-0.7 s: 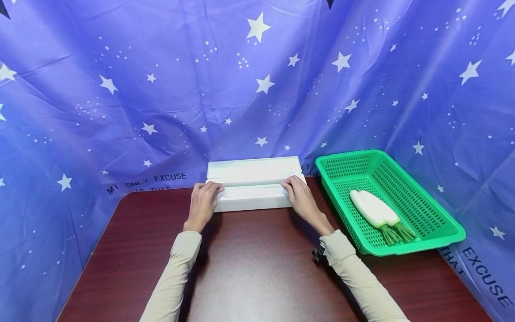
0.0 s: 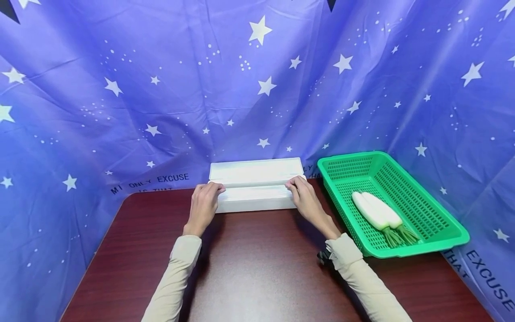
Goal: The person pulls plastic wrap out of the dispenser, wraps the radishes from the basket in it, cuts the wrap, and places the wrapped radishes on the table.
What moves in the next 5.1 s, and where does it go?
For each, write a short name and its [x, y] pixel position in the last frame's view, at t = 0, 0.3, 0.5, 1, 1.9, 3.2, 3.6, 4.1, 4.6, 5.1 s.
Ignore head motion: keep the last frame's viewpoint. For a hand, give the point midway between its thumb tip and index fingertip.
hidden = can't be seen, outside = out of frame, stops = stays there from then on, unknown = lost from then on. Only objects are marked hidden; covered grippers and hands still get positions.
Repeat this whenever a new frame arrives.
right hand: [291, 186] [292, 186] [292, 186] [294, 187] [295, 188] [298, 190] [299, 191] [300, 191] stops

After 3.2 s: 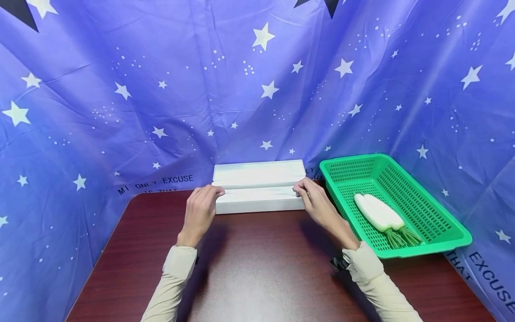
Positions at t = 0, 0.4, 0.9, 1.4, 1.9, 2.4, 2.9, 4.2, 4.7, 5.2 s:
clear plastic wrap sheet: [259, 192] [259, 192] [260, 192] [260, 194] [261, 194] [260, 195] [260, 199] [260, 218] [260, 222] [260, 225]
left hand: [225, 193] [224, 193] [224, 194] [223, 195] [222, 196] [222, 196] [222, 197] [225, 231] [226, 239] [229, 245]
right hand: [300, 191] [301, 191] [302, 192] [304, 192] [305, 192] [303, 196] [300, 210] [299, 233] [297, 238] [296, 245]

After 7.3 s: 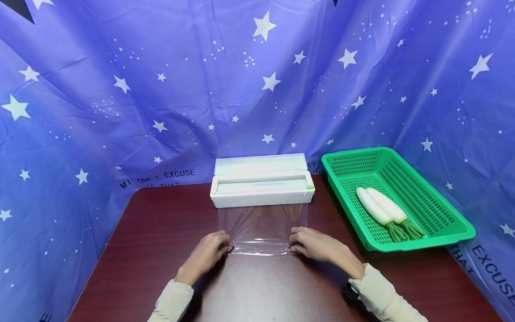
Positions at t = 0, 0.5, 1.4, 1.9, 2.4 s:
left hand: [234, 251] [227, 245] [222, 225] [223, 227] [224, 229]
right hand: [297, 252] [296, 247] [316, 221] [345, 189] [358, 174]

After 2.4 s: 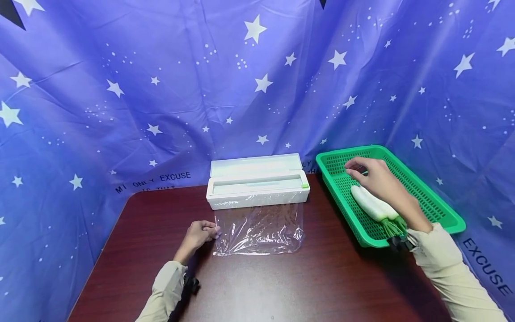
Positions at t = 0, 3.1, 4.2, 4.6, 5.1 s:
white radish with green stalks: [370, 207] [362, 199] [343, 176] [327, 178] [309, 189]
left hand: [221, 230] [211, 203] [214, 193] stops
right hand: [350, 171] [360, 196] [339, 171] [324, 174] [306, 186]

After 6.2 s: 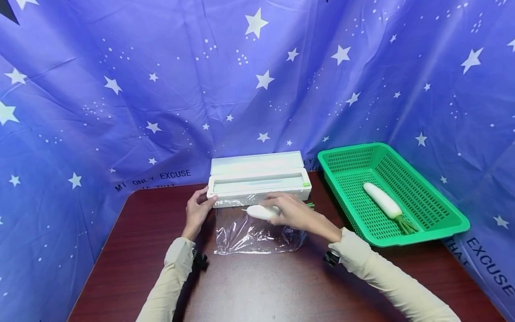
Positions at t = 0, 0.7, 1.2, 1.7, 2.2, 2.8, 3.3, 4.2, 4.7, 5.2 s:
clear plastic wrap sheet: [261, 229] [261, 229] [261, 229] [261, 229] [261, 229] [261, 229] [259, 224] [258, 221] [258, 218] [258, 215]
white radish with green stalks: [270, 214] [258, 233] [257, 235] [258, 232] [259, 229] [259, 229] [259, 229] [259, 229] [259, 229] [259, 221]
left hand: [216, 193] [215, 193] [216, 193] [215, 193] [214, 193] [232, 250] [225, 253] [226, 250] [226, 235] [226, 219]
right hand: [267, 214] [252, 235] [252, 237] [254, 236] [267, 238] [289, 252] [295, 249] [295, 236] [294, 223] [294, 214]

